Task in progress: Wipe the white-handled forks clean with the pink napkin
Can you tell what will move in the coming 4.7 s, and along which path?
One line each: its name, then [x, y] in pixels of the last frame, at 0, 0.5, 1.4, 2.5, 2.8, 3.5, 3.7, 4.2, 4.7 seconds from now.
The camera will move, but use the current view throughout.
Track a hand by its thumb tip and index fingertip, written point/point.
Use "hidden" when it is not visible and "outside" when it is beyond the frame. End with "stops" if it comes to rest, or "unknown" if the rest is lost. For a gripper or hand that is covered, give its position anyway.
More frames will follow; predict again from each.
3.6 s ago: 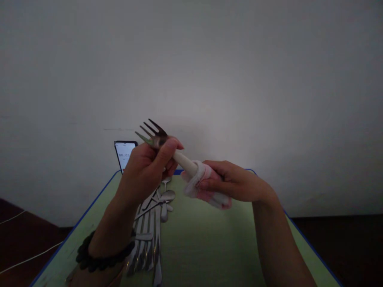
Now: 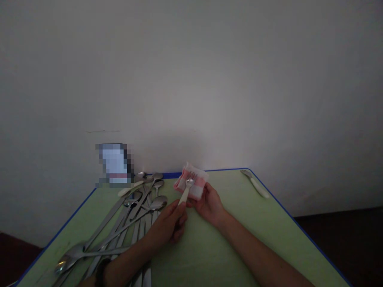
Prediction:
white-handled fork: [186, 195] [185, 197] [186, 202] stops
pink and white napkin: [191, 180] [188, 184] [188, 185] stops
left hand: [187, 202]/[187, 210] [187, 203]/[188, 213] [189, 206]/[192, 217] stops
right hand: [198, 181]/[191, 178] [193, 180]/[188, 182] [190, 183]/[187, 183] [189, 185]/[185, 187] [189, 185]/[185, 185] [190, 184]/[189, 180] [189, 186]/[185, 186] [194, 182]/[194, 177] [195, 184]/[192, 183]

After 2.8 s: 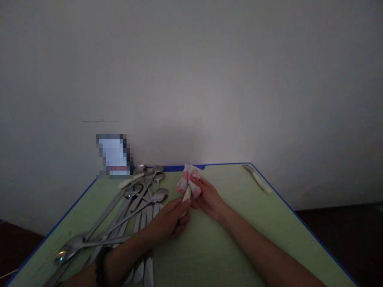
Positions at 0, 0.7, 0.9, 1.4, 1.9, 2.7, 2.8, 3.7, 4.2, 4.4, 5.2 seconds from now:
pink and white napkin: [190, 180] [191, 179] [191, 181] [193, 177] [192, 179] [193, 178] [192, 179] [200, 178] [193, 181] [196, 178] [191, 180]
left hand: [191, 198]/[192, 207] [192, 200]/[193, 209] [193, 200]/[194, 211] [193, 199]/[194, 209] [191, 199]/[193, 209] [192, 200]/[195, 210] [191, 200]/[194, 209] [192, 200]/[187, 215] stops
right hand: [191, 177]/[187, 178] [193, 176]/[191, 173] [191, 179]/[187, 178] [197, 174]/[197, 170] [198, 177]/[194, 175] [196, 177]/[195, 175] [194, 177]/[193, 175] [201, 171]/[198, 174] [194, 178]/[192, 174] [195, 175]/[195, 173] [191, 179]/[188, 178]

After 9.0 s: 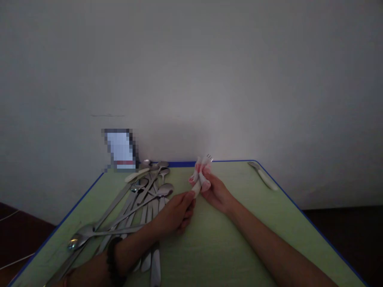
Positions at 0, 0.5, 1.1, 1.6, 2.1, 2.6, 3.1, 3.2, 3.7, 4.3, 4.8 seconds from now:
left hand: [197, 190]/[193, 206] [200, 195]/[193, 205] [198, 191]/[196, 204] [201, 199]/[196, 215] [204, 202]/[196, 221] stops
right hand: [204, 168]/[196, 168] [206, 166]/[197, 167] [204, 166]/[197, 169] [207, 165]/[200, 165] [200, 170]/[194, 174] stops

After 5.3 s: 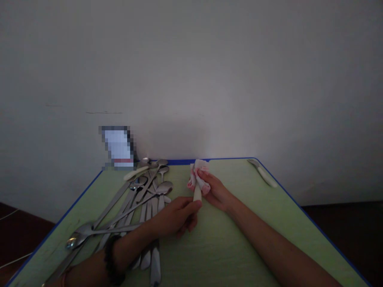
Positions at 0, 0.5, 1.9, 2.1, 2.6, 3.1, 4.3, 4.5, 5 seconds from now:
left hand: [203, 200]/[194, 219] [203, 200]/[194, 218] [202, 201]/[194, 219] [202, 201]/[194, 219] [202, 201]/[194, 219] [200, 193]/[196, 208] [196, 188]/[196, 200] [197, 188]/[196, 201] [197, 191]/[194, 206]

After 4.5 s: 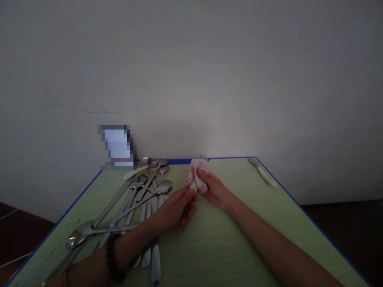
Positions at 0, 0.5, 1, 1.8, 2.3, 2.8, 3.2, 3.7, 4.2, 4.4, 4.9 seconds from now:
white-handled fork: [194, 183] [197, 185] [195, 184] [195, 184] [196, 184] [199, 187] [198, 187] [208, 174] [192, 186] [194, 185] [198, 185]
pink and white napkin: [197, 174] [200, 173] [199, 173] [198, 173] [199, 172] [204, 173] [206, 175] [207, 170] [193, 182] [194, 183] [200, 174]
left hand: [196, 187]/[196, 200] [197, 190]/[193, 205] [195, 187]/[194, 203] [194, 187]/[193, 202] [195, 187]/[193, 203] [197, 190]/[192, 205] [197, 189]/[190, 203] [192, 186]/[189, 200] [184, 177]/[195, 200] [191, 185]/[194, 203] [195, 197]/[200, 206]
right hand: [199, 169]/[190, 175] [201, 165]/[195, 169] [200, 165]/[193, 169] [200, 166]/[191, 172] [203, 164]/[198, 164] [206, 164]/[200, 168] [206, 167]/[199, 175] [203, 170]/[201, 169] [195, 182]/[187, 176] [196, 181]/[187, 177] [204, 175]/[196, 168]

